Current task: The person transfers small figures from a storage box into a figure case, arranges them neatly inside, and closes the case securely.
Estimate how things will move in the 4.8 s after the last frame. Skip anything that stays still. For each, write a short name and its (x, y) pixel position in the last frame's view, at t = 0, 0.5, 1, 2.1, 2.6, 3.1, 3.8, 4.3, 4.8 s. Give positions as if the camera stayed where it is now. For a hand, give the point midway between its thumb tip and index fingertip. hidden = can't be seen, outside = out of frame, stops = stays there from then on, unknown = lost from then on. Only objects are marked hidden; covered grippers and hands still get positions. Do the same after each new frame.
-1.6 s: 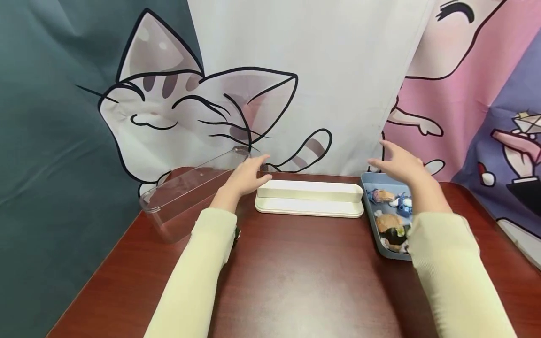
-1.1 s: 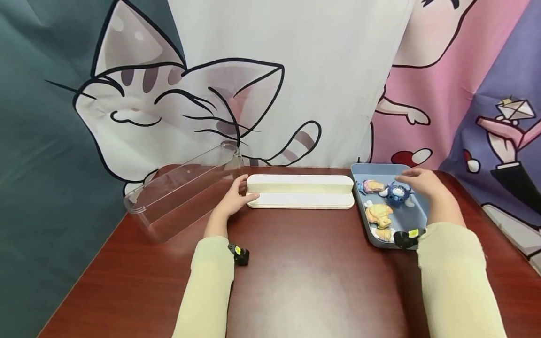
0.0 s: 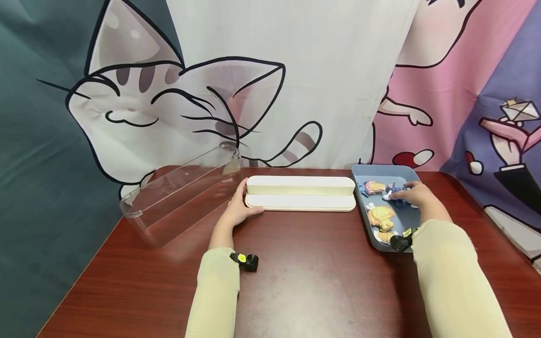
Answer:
blue big-eared Stitch figure: (396, 193) (396, 193) (398, 185) (407, 162) (400, 156) (393, 155) (373, 152) (361, 149) (346, 151)
right hand: (401, 192) (400, 193) (400, 186) (404, 162) (397, 152) (396, 148) (375, 141) (359, 148) (343, 151)

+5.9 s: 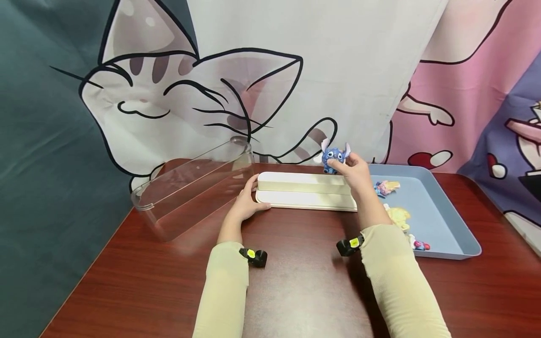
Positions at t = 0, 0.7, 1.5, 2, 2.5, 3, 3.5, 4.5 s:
blue big-eared Stitch figure: (334, 158) (321, 163) (310, 167) (299, 171) (291, 174) (283, 176) (277, 179) (276, 184)
right hand: (332, 157) (322, 163) (311, 168) (303, 171) (295, 173) (287, 175) (279, 171) (276, 184)

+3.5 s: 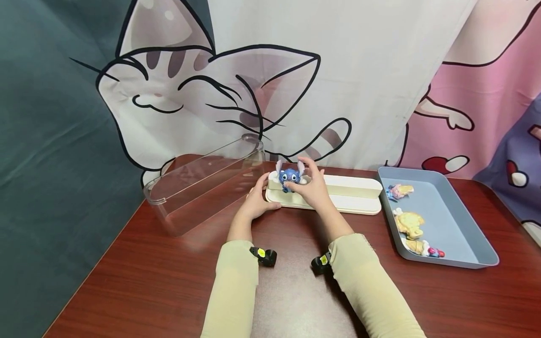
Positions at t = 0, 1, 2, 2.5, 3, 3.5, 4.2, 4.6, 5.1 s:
blue big-eared Stitch figure: (289, 178) (288, 184) (287, 186) stops
right hand: (292, 171) (288, 183) (287, 184) (286, 187) (287, 187) (287, 188) (285, 188) (286, 188) (298, 181)

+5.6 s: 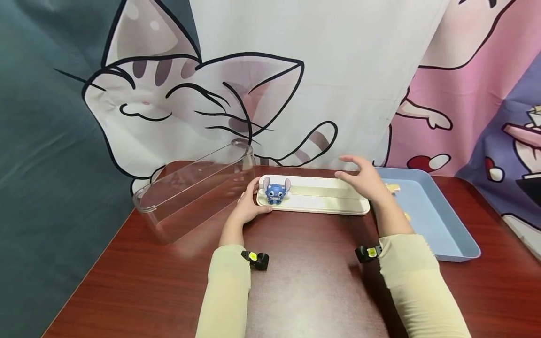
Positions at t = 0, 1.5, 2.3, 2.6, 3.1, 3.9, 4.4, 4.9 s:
blue and pink ice cream cone figure: (391, 189) (391, 189) (391, 189) (382, 190) (381, 190) (384, 181) (377, 169) (368, 164)
right hand: (338, 165) (385, 164) (383, 184) (383, 189) (382, 193) (384, 179) (373, 169) (361, 162)

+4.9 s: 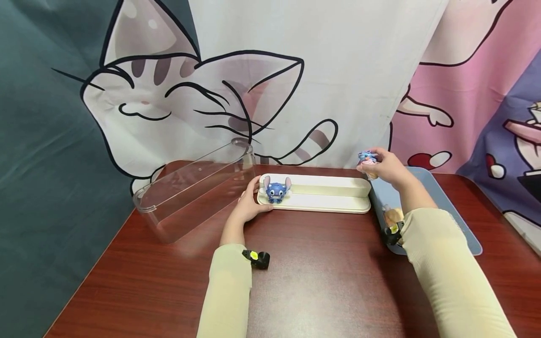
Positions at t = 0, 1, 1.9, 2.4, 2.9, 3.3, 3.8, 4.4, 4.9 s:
blue and pink ice cream cone figure: (369, 162) (353, 160) (336, 170) (329, 173) (322, 175) (317, 178) (312, 182) (307, 187) (306, 189)
right hand: (362, 160) (349, 158) (334, 168) (328, 172) (322, 175) (318, 178) (312, 182) (306, 187) (304, 191)

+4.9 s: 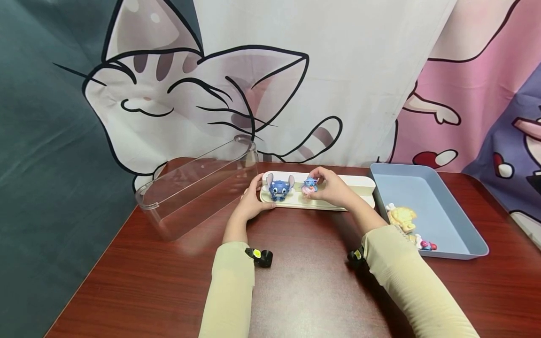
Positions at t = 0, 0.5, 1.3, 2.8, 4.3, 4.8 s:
right hand: (308, 189) (308, 190) (307, 189) (395, 205) (395, 220) (396, 211)

